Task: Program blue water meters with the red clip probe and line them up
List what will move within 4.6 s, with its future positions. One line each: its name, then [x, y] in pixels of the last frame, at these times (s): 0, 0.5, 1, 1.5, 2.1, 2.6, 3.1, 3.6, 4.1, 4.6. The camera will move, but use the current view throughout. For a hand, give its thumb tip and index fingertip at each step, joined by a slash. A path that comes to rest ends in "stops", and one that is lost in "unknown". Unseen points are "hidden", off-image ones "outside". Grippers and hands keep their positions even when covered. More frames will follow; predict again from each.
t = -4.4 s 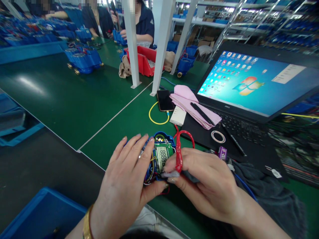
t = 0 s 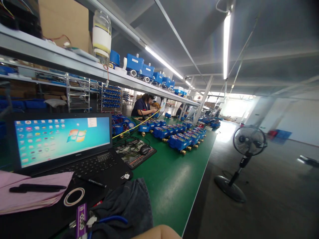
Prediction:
blue-handled cutting pliers: [99, 223] [99, 223] [99, 223] [99, 223] [99, 223] [100, 235] outside [121, 200] hidden hidden

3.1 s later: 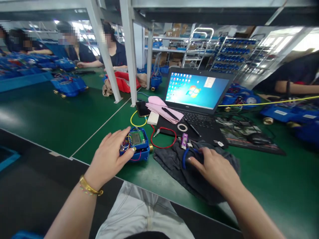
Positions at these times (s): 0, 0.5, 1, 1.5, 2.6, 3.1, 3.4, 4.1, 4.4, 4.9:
blue-handled cutting pliers: [190, 153] [212, 145] [161, 153] [155, 154] [153, 151] [152, 151] [152, 151] [153, 155] [153, 155] [154, 152]
left hand: [134, 148]/[131, 131] [135, 149]/[134, 135] [136, 150]/[133, 135] [137, 151]/[133, 135] [139, 149]/[134, 134] [139, 149]/[134, 134] [139, 150]/[133, 135] [144, 159]/[133, 134] [141, 154]/[133, 134] [142, 154]/[134, 135]
right hand: [190, 156]/[198, 152] [229, 146]/[205, 144] [169, 161]/[159, 141] [166, 159]/[150, 143] [159, 156]/[149, 143] [155, 156]/[148, 143] [156, 156]/[149, 144] [157, 158]/[150, 146] [157, 157]/[150, 147] [157, 156]/[151, 144]

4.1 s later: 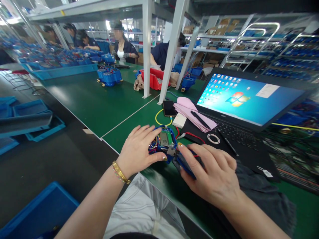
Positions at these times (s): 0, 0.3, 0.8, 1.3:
left hand: [169, 158]/[161, 130] [166, 152]/[160, 130] [168, 152]/[162, 131] [169, 157]/[161, 129]

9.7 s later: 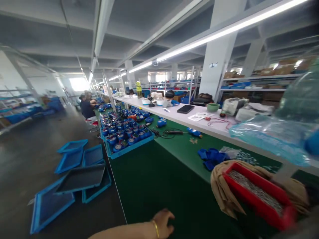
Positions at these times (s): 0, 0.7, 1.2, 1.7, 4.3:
blue plastic tray of water meters: [130, 141] [121, 134] [121, 136] [115, 147] [140, 140]
blue water meter with white dial: hidden [121, 145] [122, 150] [111, 167] [145, 179]
blue water meter with white dial: hidden [132, 139] [132, 139] [132, 139] [164, 216]
left hand: [178, 233]/[176, 221] [118, 146]/[117, 145] [121, 148]/[120, 149] [110, 165]/[111, 164] [144, 175]/[146, 176]

